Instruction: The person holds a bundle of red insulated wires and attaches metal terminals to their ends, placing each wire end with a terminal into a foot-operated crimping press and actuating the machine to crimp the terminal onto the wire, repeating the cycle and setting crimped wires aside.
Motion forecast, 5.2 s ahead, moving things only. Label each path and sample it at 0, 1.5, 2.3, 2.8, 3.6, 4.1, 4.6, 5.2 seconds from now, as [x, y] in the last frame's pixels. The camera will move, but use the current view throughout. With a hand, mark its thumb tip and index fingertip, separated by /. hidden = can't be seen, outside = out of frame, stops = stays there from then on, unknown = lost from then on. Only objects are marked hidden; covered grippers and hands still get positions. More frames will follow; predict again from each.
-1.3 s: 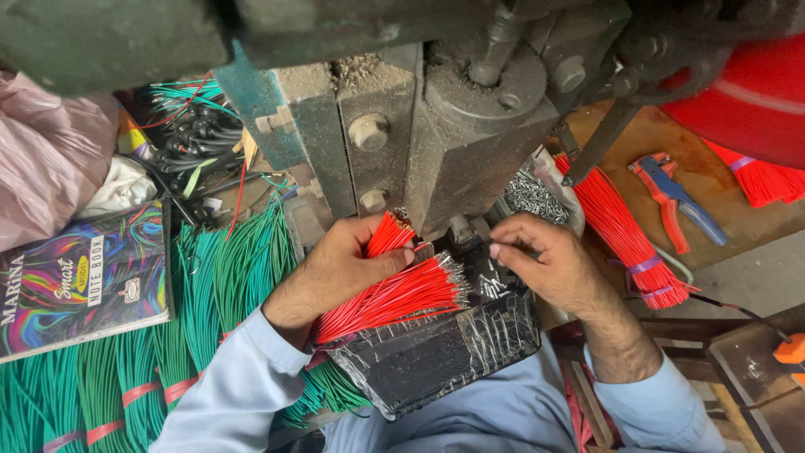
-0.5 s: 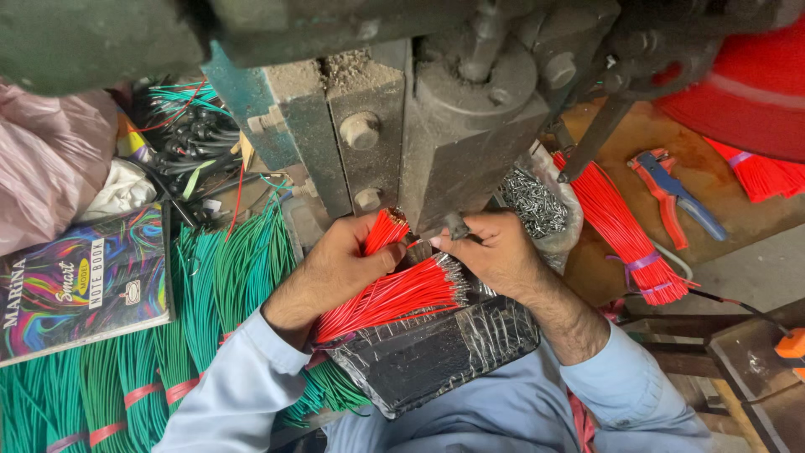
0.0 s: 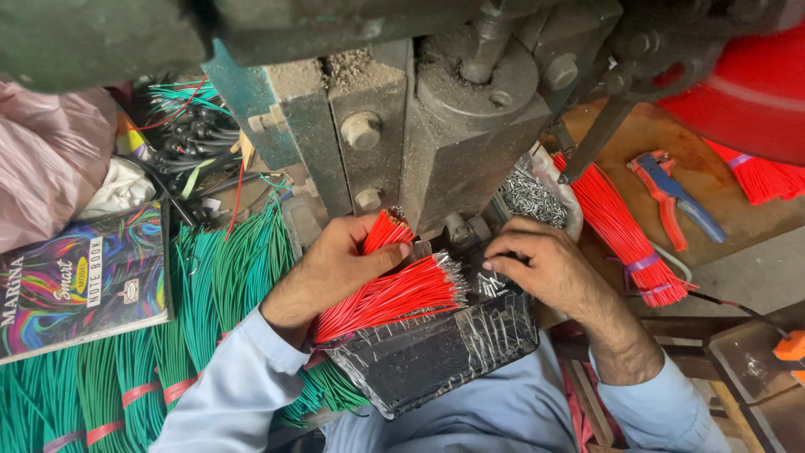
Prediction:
left hand: [406, 250]/[408, 253] [406, 255]/[404, 257] [404, 251]/[406, 254] [412, 266]/[410, 256] [407, 249]/[408, 252] [404, 250]/[405, 252] [412, 259]/[412, 259] [405, 254]/[407, 252]
right hand: [490, 265]/[490, 253] [484, 275]/[480, 263] [442, 243]/[444, 243] [469, 261]/[460, 252] [449, 245]/[448, 239] [442, 241]/[443, 240] [483, 263]/[478, 253] [459, 241]/[452, 237]

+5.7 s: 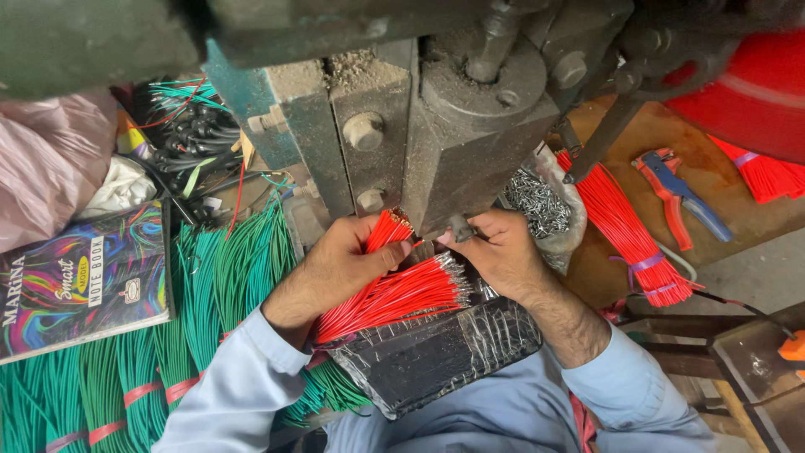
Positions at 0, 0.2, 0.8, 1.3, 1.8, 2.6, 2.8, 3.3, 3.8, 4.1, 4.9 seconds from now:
left hand: [406, 248]/[407, 254] [406, 249]/[405, 254] [417, 264]/[414, 252] [410, 256]/[411, 252] [406, 248]/[407, 253] [409, 253]/[411, 252] [410, 253]/[411, 250] [407, 250]/[409, 254] [417, 265]/[415, 253] [410, 255]/[413, 252] [401, 253]/[403, 254]
right hand: [445, 239]/[446, 239] [440, 243]/[444, 243] [481, 260]/[472, 253] [482, 264]/[482, 255] [447, 242]/[451, 243] [488, 279]/[486, 266] [482, 250]/[477, 243] [445, 242]/[450, 244] [473, 267]/[465, 257] [490, 273]/[487, 266] [442, 240]/[441, 237]

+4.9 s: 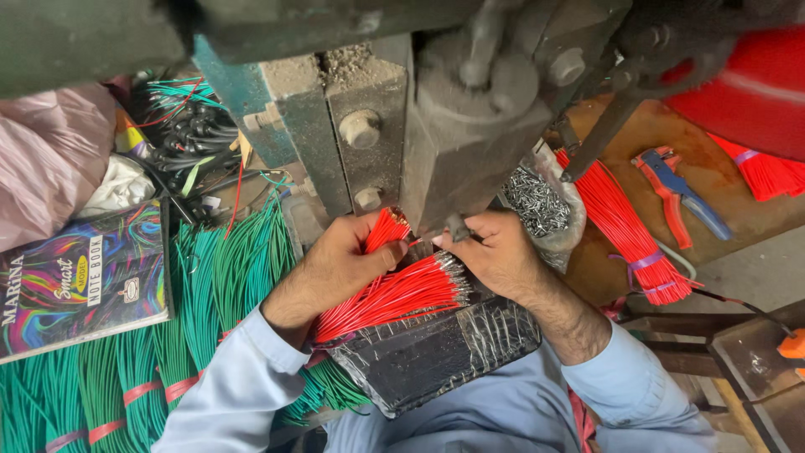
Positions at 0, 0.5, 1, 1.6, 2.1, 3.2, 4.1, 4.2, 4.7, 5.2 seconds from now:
left hand: [401, 251]/[402, 253] [410, 251]/[409, 255] [409, 251]/[409, 254] [409, 248]/[412, 252] [409, 255]/[410, 252] [407, 254]/[413, 248] [412, 257]/[407, 253] [415, 261]/[412, 247] [407, 248]/[412, 245] [405, 246]/[406, 250]
right hand: [441, 239]/[440, 236] [501, 286]/[503, 271] [455, 243]/[451, 235] [443, 242]/[450, 245] [452, 256]/[444, 246] [482, 251]/[475, 246] [453, 256]/[444, 246] [476, 267]/[467, 256] [499, 284]/[499, 276] [454, 244]/[447, 240]

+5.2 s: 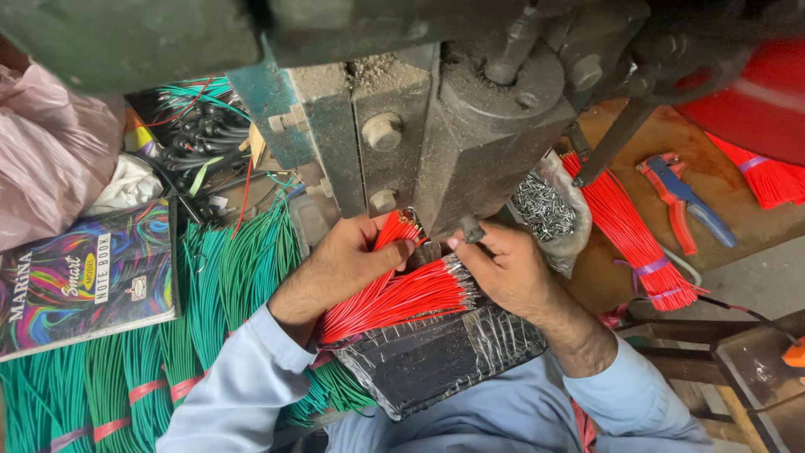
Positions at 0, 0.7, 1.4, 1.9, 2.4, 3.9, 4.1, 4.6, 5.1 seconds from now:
right hand: [458, 247]/[452, 243] [454, 239]/[452, 239] [446, 243]/[453, 243] [445, 243]/[446, 240] [446, 243]/[448, 235] [507, 283]/[499, 277] [501, 252]/[497, 240] [454, 243]/[457, 243] [447, 243]/[455, 247]

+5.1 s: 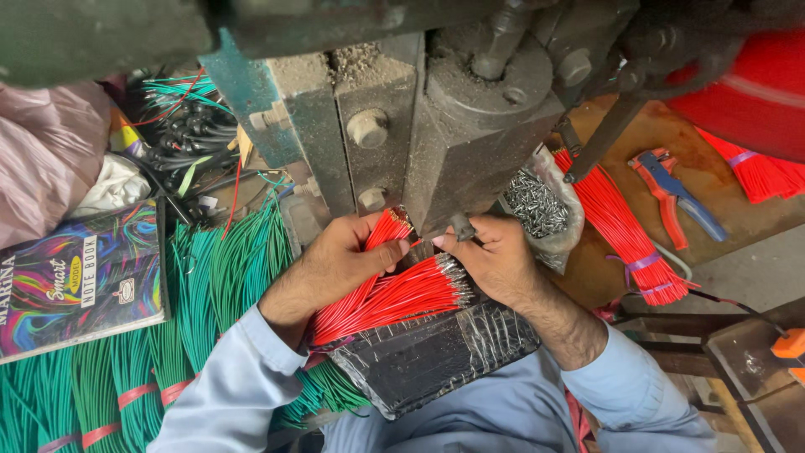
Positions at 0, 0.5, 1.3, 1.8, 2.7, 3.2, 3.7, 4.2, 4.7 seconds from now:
right hand: [440, 241]/[449, 244] [459, 254]/[451, 247] [504, 260]/[497, 251] [446, 239]/[448, 238] [498, 273]/[495, 263] [494, 241]/[481, 235] [442, 240]/[449, 242] [446, 252]/[438, 242] [480, 273]/[479, 262]

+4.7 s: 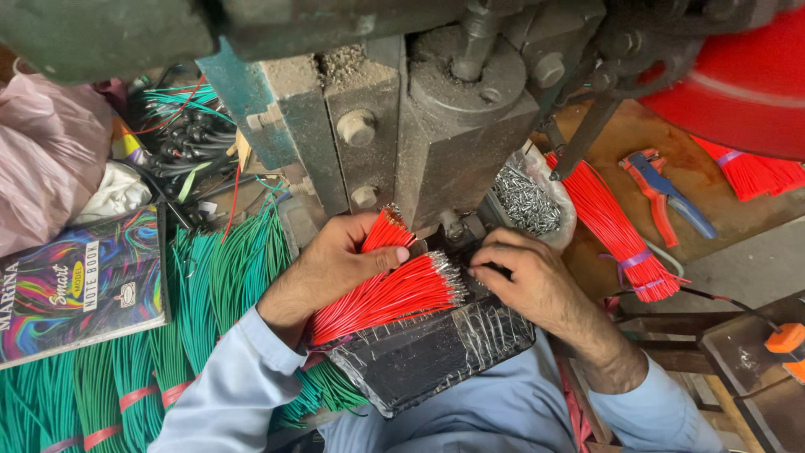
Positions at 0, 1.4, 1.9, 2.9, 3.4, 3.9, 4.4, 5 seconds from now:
right hand: [476, 274]/[475, 263] [440, 241]/[437, 237] [480, 270]/[477, 257] [486, 237]/[478, 231] [440, 242]/[447, 244] [435, 243]/[436, 243] [483, 282]/[482, 272] [456, 239]/[454, 237]

